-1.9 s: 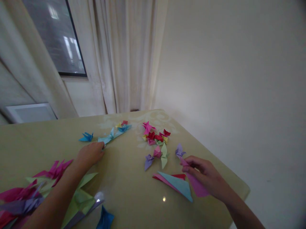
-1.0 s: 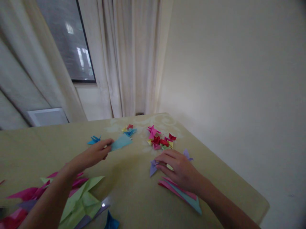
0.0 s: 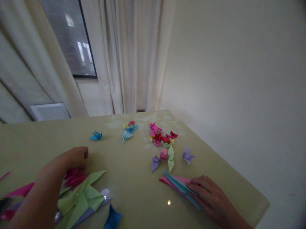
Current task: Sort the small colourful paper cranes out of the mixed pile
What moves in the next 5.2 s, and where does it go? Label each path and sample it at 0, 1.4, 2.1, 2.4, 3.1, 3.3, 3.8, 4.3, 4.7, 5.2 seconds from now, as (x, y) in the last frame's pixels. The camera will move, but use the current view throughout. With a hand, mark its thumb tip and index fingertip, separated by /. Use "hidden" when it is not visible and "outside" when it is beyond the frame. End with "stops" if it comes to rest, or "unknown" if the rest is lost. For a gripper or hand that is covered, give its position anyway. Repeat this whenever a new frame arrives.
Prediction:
light blue folded paper plane: (181, 186) (183, 192) stops
small magenta paper crane: hidden (170, 133) (177, 149) stops
magenta paper crane: (75, 177) (110, 160) (128, 156) (142, 147) (154, 149) stops
light green paper pinwheel: (83, 196) (83, 196) (83, 196) (83, 196) (114, 172) (106, 187) (133, 168) (158, 122) (163, 124) (163, 127)
light blue paper crane: (126, 135) (126, 135) (126, 135) (126, 135) (126, 135) (126, 135) (126, 135) (126, 135) (126, 135) (133, 142)
small blue paper crane: (131, 129) (131, 129) (131, 129) (131, 129) (131, 129) (131, 129) (131, 129) (131, 129) (131, 129) (131, 137)
left hand: (79, 166)/(84, 160) (106, 157)/(106, 150) (128, 156)/(132, 158) (130, 149)/(131, 144) (117, 159)/(114, 158) (114, 168)/(118, 156) (134, 147)/(133, 146) (125, 148)/(128, 139) (127, 148)/(128, 146) (130, 148)/(126, 139)
right hand: (192, 193)/(186, 187) (174, 132)/(172, 132) (143, 150)/(143, 143) (144, 148)/(141, 140) (157, 151)/(154, 141) (156, 149)/(154, 141) (131, 164)/(131, 149) (161, 118)/(163, 113) (157, 123)/(159, 117) (160, 124)/(159, 121)

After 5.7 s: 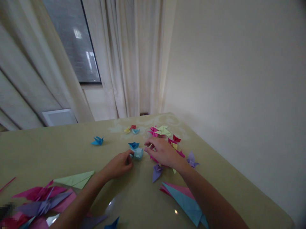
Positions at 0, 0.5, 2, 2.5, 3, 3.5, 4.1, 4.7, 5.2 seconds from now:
pink folded paper plane: (183, 191) (183, 191) (183, 191) (191, 204) (170, 212) stops
light blue folded paper plane: (186, 205) (186, 205) (186, 205) (182, 223) outside stops
light blue paper crane: (138, 153) (145, 152) (169, 151) stops
dark blue paper crane: (112, 225) (112, 225) hidden hidden (106, 226) (130, 184) (170, 132) (171, 135) (172, 138)
pink folded paper plane: (65, 202) (65, 202) (65, 202) (65, 202) (65, 202) (65, 202) (65, 202) (116, 177) (146, 181)
large magenta paper crane: (39, 193) (39, 193) (39, 193) (39, 193) (39, 193) (39, 193) hidden hidden (121, 167)
purple paper crane: (41, 207) (41, 207) (41, 207) (41, 207) (41, 207) (41, 207) (41, 207) (93, 184) (98, 193)
left hand: (132, 164)/(135, 158) (136, 156)/(134, 155) (183, 193)/(191, 188) outside/(176, 213) outside/(118, 210) (130, 189)/(137, 165) (81, 175)/(78, 160) (105, 158)/(105, 156) (121, 159)/(121, 155)
right hand: (145, 149)/(144, 147) (148, 153)/(145, 150) (175, 141)/(173, 133) (174, 143)/(172, 135) (158, 162)/(153, 151) (131, 181)/(135, 168) (172, 132)/(172, 134) (152, 145)/(151, 146) (131, 169)/(132, 168)

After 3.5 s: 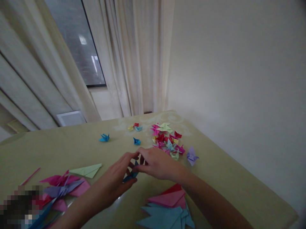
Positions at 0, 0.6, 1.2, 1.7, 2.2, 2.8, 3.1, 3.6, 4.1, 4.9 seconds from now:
dark blue paper crane: (132, 172) (170, 128) (172, 131) (173, 134) stops
pink folded paper plane: (80, 188) (80, 188) (119, 167) (145, 169) (146, 165) (148, 169) (147, 168) (196, 153) (159, 193) (156, 191)
large magenta paper crane: (60, 180) hidden hidden (125, 159) (133, 162) (125, 149) (135, 150) (181, 137) (181, 140) (181, 140)
purple paper crane: (62, 190) (62, 190) (100, 170) (103, 171) (103, 171) (103, 171) (106, 170) (109, 170) (119, 164) (152, 145)
left hand: (133, 177)/(138, 157) (92, 166)/(89, 154) (111, 151)/(110, 150) (123, 150)/(124, 147) (127, 157)/(133, 147) (125, 148)/(125, 148) (137, 153)/(137, 151) (111, 174)/(111, 168) (120, 161)/(120, 165) (113, 165)/(115, 157)
right hand: (133, 170)/(136, 159) (172, 128)/(171, 129) (151, 139)/(151, 140) (133, 160)/(134, 159) (137, 152)/(133, 152) (136, 158)/(135, 150) (135, 153)/(133, 154) (183, 135)/(180, 134) (154, 185)/(151, 193) (156, 145)/(154, 145)

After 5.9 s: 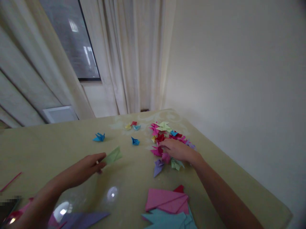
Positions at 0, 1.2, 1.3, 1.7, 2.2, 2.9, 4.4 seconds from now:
small blue paper crane: (135, 141) (138, 148) (139, 150) (141, 166) hidden hidden hidden
light green folded paper plane: (112, 156) (171, 211) stops
red paper crane: (29, 210) (29, 210) (29, 210) (29, 210) (51, 195) (136, 153) (142, 155)
purple folded paper plane: (84, 220) (84, 220) (84, 220) (84, 220) (91, 214) (133, 192) (133, 192)
left hand: (110, 161)/(108, 166) (141, 150)/(142, 150) (143, 152)/(143, 151) (136, 181)/(132, 157) (72, 211)/(68, 192) (128, 146)/(131, 147) (146, 156)/(145, 136)
right hand: (165, 148)/(161, 150) (175, 207)/(175, 188) (173, 206)/(173, 186) (139, 171)/(136, 163) (161, 134)/(161, 127) (146, 150)/(145, 142) (146, 153)/(145, 151)

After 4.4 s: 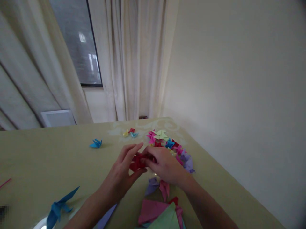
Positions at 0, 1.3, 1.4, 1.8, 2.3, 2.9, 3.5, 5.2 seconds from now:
red paper crane: (138, 163) (155, 172) stops
pink folded paper plane: hidden (143, 168) (139, 170) (132, 182) (157, 218) (151, 212) stops
purple folded paper plane: (106, 218) (106, 218) (106, 218) (106, 218) (135, 193) (148, 184) outside (163, 221)
large blue paper crane: (60, 207) (60, 207) (60, 207) (60, 207) (60, 207) (60, 207) (60, 207) (173, 134)
left hand: (142, 165)/(142, 144) (135, 165)/(128, 163) (138, 165)/(133, 163) (148, 177)/(147, 162) (135, 197)/(139, 181) (151, 180)/(150, 178) (88, 169)/(83, 164) unknown
right hand: (142, 161)/(141, 159) (144, 169)/(141, 152) (150, 165)/(143, 158) (138, 179)/(137, 162) (164, 216)/(165, 213) (146, 206)/(154, 169) (168, 222)/(173, 227) (175, 135)/(174, 136)

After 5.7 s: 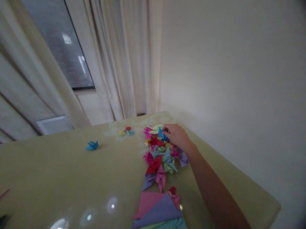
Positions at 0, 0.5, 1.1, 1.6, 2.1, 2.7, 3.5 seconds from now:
large blue paper crane: (163, 134) (158, 138) (156, 157) stops
pink folded paper plane: hidden hidden (140, 153) (144, 133) (138, 204) (138, 228) hidden
blue paper crane: (92, 146) (92, 146) (92, 146) (92, 146) (102, 143) (122, 138) (172, 157)
right hand: (164, 132)/(162, 133) (162, 135)/(159, 138) (142, 144)/(142, 142) (145, 135)/(140, 132) (143, 196)/(150, 198) (134, 146)/(133, 134) (159, 138)/(163, 142)

